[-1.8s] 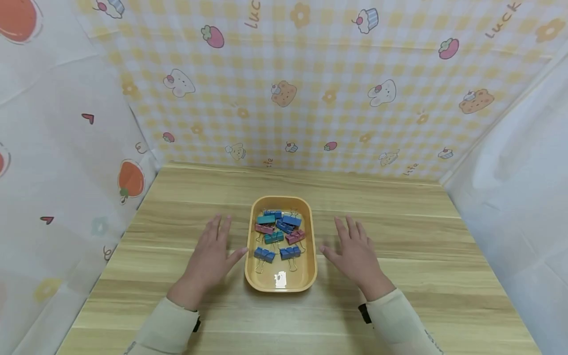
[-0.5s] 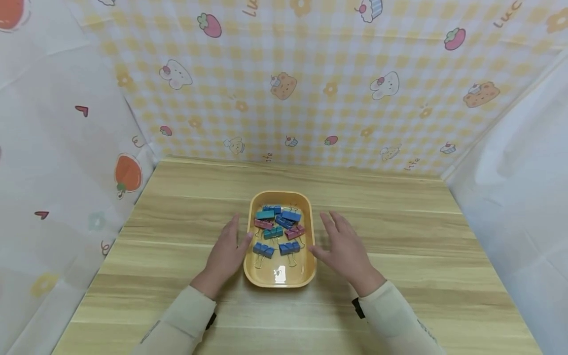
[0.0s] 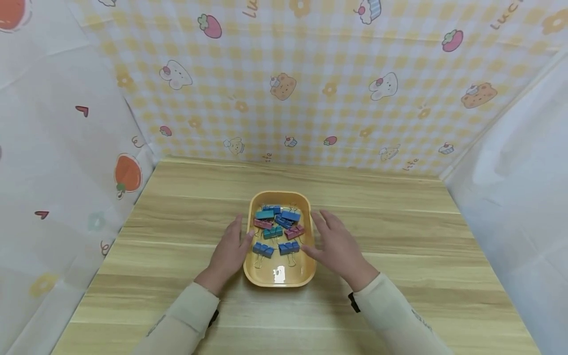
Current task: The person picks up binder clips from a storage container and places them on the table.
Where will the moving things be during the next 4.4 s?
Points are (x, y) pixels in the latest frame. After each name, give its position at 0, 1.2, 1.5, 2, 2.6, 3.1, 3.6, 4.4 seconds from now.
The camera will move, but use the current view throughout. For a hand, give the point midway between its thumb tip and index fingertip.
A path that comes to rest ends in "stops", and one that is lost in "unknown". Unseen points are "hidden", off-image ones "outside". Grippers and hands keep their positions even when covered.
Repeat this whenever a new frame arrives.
right hand: (304, 230) (281, 245) (278, 248) (278, 248) (279, 250) (280, 254) stops

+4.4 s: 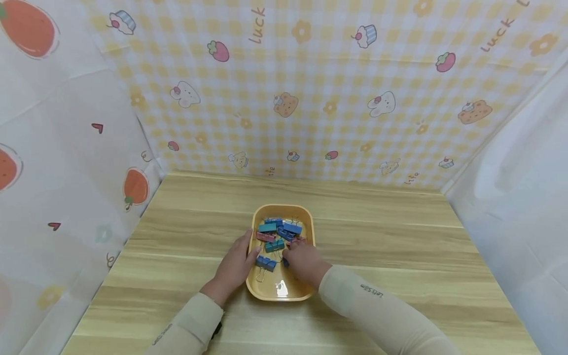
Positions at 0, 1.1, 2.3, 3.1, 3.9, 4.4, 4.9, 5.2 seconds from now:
blue binder clip: (286, 260) (288, 251) (316, 227) (326, 226) (322, 234) (319, 239) stops
right hand: (287, 264) (284, 256) (309, 228) (319, 228) (316, 237) (313, 244) stops

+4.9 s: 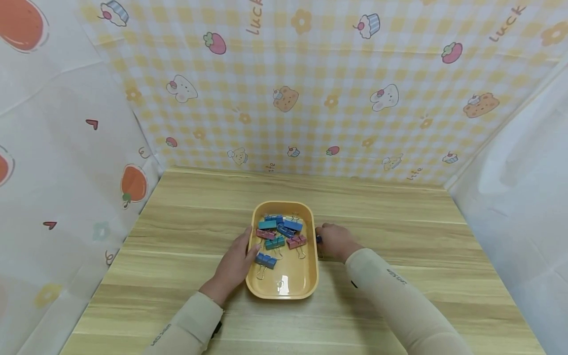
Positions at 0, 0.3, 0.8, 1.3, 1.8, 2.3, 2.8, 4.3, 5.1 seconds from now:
right hand: (314, 244) (314, 245) (315, 246) (313, 246) (312, 242) (316, 235) (319, 223) (293, 239) (287, 248)

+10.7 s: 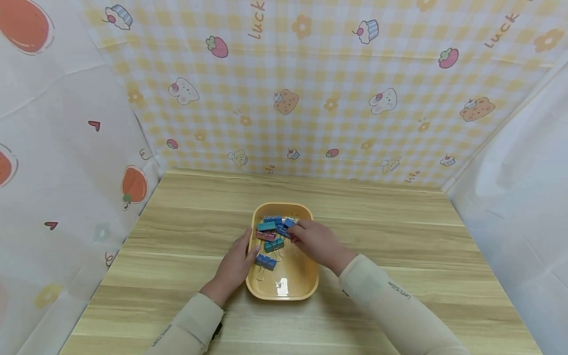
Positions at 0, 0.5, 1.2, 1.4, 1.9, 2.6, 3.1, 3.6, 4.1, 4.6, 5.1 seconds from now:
pink binder clip: (295, 239) (301, 235) (313, 231) (316, 231) (325, 232) (334, 235) (336, 238) (337, 241) (339, 244) stops
right hand: (287, 241) (293, 238) (306, 233) (310, 233) (319, 233) (329, 237) (332, 240) (332, 243) (334, 246) stops

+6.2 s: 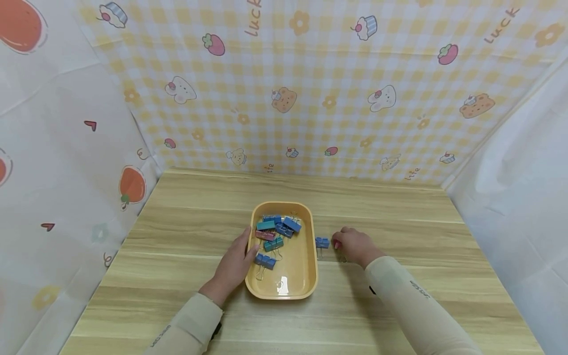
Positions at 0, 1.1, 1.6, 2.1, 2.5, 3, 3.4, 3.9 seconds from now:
right hand: (333, 247) (325, 232) (317, 227) (303, 229) (288, 235) (273, 248) (267, 256) (263, 264)

